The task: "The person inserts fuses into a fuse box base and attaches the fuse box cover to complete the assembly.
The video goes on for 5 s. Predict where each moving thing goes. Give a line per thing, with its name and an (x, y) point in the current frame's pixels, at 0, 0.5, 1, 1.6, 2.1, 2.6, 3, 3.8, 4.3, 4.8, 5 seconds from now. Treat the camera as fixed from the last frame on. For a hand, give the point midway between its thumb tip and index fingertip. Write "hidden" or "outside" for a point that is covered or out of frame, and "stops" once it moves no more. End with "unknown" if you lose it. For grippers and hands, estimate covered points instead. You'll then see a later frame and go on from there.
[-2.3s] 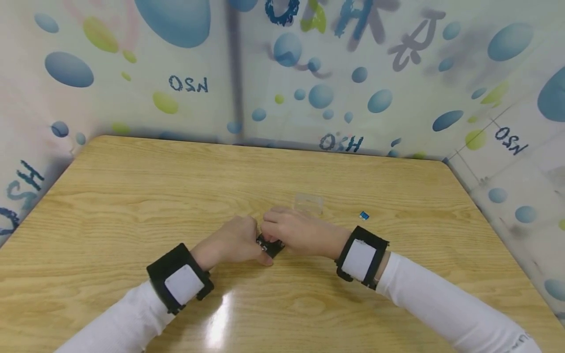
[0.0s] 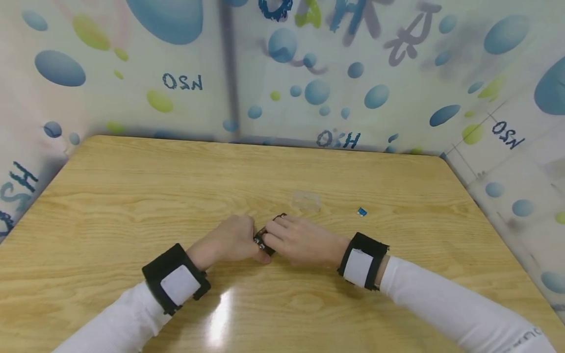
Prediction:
right hand: (265, 242) (266, 231) (287, 207) (307, 194) (331, 180) (349, 186) (349, 202) (358, 211) (358, 210) (354, 205) (352, 204)

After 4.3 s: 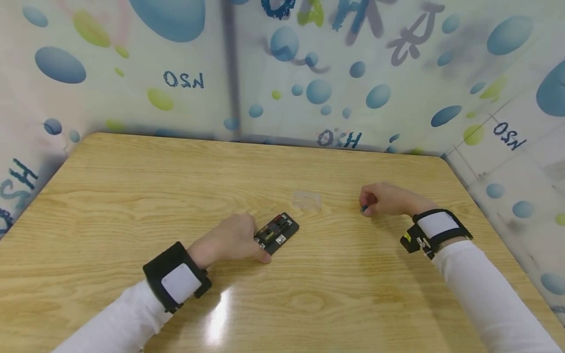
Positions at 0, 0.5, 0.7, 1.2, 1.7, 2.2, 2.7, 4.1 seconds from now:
small blue blade fuse: (364, 208) (360, 207) (359, 206) (358, 204) (349, 198) (346, 198) (348, 186) (311, 165)
right hand: (359, 210) (355, 205) (353, 204) (351, 201) (345, 195) (344, 196) (343, 184) (306, 165)

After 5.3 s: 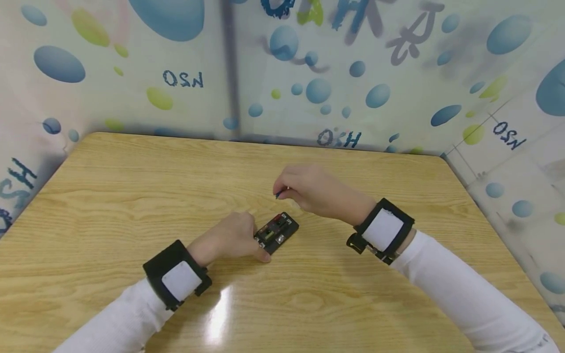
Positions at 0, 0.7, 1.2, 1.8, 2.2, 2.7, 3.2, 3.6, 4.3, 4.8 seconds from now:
small blue blade fuse: (279, 193) (278, 221) (281, 223) hidden hidden hidden hidden hidden hidden hidden
right hand: (273, 195) (274, 222) (277, 226) stops

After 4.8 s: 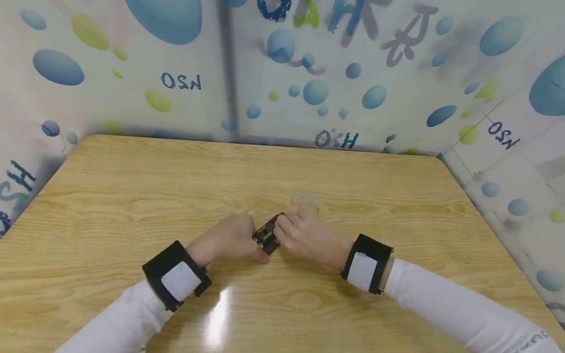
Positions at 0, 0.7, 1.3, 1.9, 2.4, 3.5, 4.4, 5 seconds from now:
right hand: (276, 228) (274, 228) (277, 232) (273, 228) (281, 206) (286, 204) (293, 202) (310, 205)

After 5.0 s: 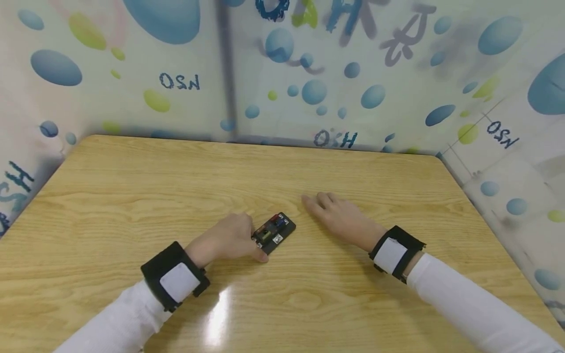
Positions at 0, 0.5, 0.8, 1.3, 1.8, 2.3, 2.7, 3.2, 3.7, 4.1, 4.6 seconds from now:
clear plastic fuse box cover: hidden hidden hidden hidden (322, 206) (325, 195) (317, 191) (303, 184) (278, 196) (272, 208) (267, 220)
right hand: (308, 205) (313, 206) (309, 209) (308, 212) (310, 201) (308, 184) (302, 180) (287, 177) (269, 193) (265, 207) (259, 223)

